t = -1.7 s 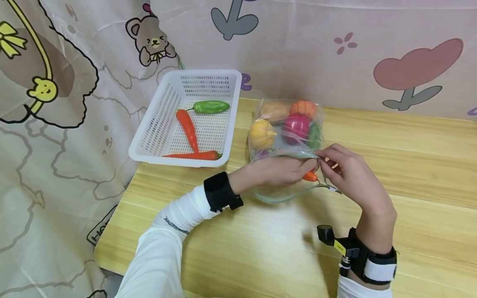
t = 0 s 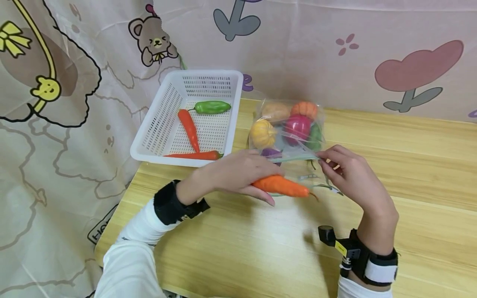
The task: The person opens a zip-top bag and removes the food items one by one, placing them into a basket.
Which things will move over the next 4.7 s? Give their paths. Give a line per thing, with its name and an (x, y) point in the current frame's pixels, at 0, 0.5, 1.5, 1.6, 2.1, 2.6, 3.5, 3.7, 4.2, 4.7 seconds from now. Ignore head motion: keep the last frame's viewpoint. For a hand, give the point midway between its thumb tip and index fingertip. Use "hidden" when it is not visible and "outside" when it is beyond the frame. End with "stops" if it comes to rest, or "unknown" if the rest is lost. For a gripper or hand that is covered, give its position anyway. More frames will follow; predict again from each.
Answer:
orange carrot with green top: (273, 184) (243, 174) (215, 146) (212, 147) (208, 147) (206, 144) (198, 143) (196, 143) (192, 146) (192, 146)
left hand: (285, 195) (259, 184) (226, 151) (222, 152) (224, 148) (229, 145) (223, 147) (219, 149) (234, 146) (293, 191)

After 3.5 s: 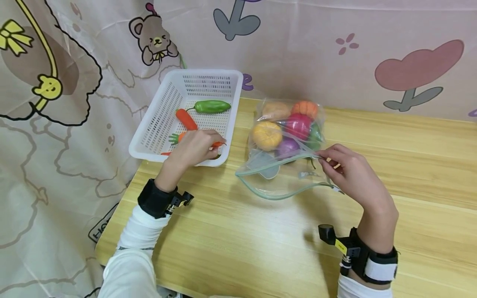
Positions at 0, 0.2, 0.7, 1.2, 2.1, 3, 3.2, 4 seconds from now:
small purple cabbage: (288, 149) (288, 149) (288, 149) (288, 149) (288, 148) (292, 163) (294, 170) (276, 201)
left hand: (224, 146) (219, 148) (234, 145) (292, 190) (302, 158) (298, 171) (302, 177) (287, 205)

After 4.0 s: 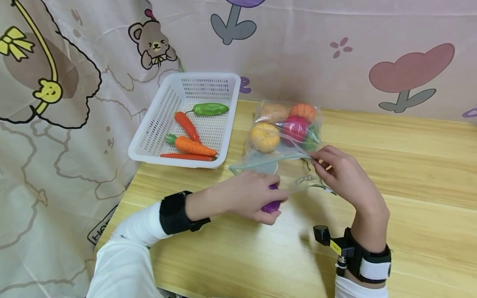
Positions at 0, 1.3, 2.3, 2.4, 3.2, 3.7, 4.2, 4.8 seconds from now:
small purple cabbage: (271, 201) (211, 146) (208, 150) stops
left hand: (282, 206) (222, 141) (293, 175) (292, 174) unknown
right hand: (316, 163) (315, 163) (312, 164) (312, 165) (303, 177) (304, 181) (299, 181) (295, 179)

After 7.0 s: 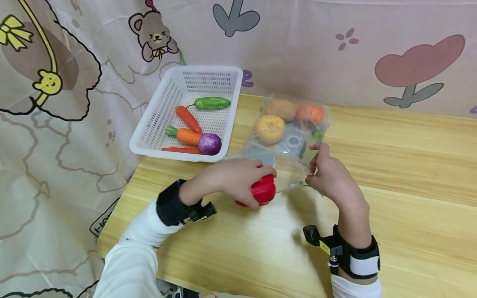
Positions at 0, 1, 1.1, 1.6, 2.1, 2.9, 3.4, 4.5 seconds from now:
red bell pepper: (260, 190) (206, 138) (206, 136) (214, 127) (214, 117) stops
left hand: (271, 192) (211, 134) (209, 132) (208, 120) (266, 172) (306, 139) (304, 115) (297, 122)
right hand: (317, 163) (317, 166) (317, 166) (316, 166) (315, 167) (305, 168) (296, 172) (298, 170)

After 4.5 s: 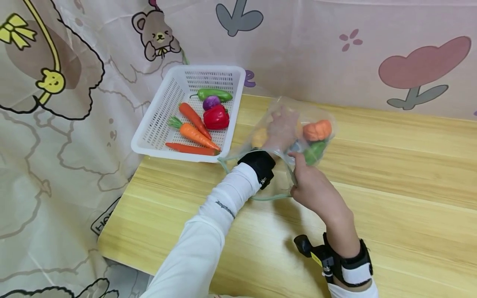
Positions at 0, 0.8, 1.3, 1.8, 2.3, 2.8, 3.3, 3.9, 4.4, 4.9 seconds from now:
tan potato: (284, 117) (285, 148) (271, 191) (207, 141) (212, 140) (213, 133) stops
left hand: (299, 123) (300, 152) (278, 196) (217, 144) (216, 132) (215, 139) (270, 179) (300, 165) (318, 125) (321, 130)
right hand: (300, 171) (317, 161) (320, 161) (321, 161) (321, 162) (320, 162) (318, 164) (308, 172) (306, 174) (298, 175)

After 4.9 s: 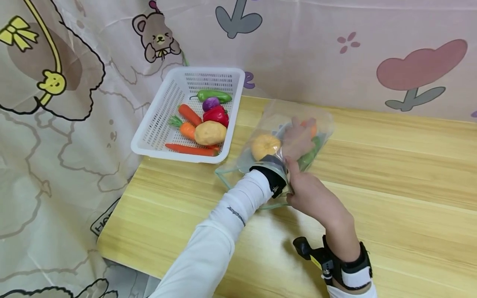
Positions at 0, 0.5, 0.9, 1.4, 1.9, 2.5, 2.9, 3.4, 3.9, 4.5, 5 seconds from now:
small orange pumpkin: (307, 129) (300, 136) (299, 139) (292, 150) (281, 178) (222, 146) (210, 136) (214, 136) (214, 134) (215, 130) (215, 130)
left hand: (319, 131) (317, 138) (307, 141) (304, 154) (291, 186) (231, 146) (217, 137) (223, 137) (218, 141) (224, 151) (279, 189)
right hand: (295, 177) (295, 173) (298, 168) (304, 165) (307, 164) (309, 163) (310, 164) (310, 164) (309, 165) (310, 165) (308, 168)

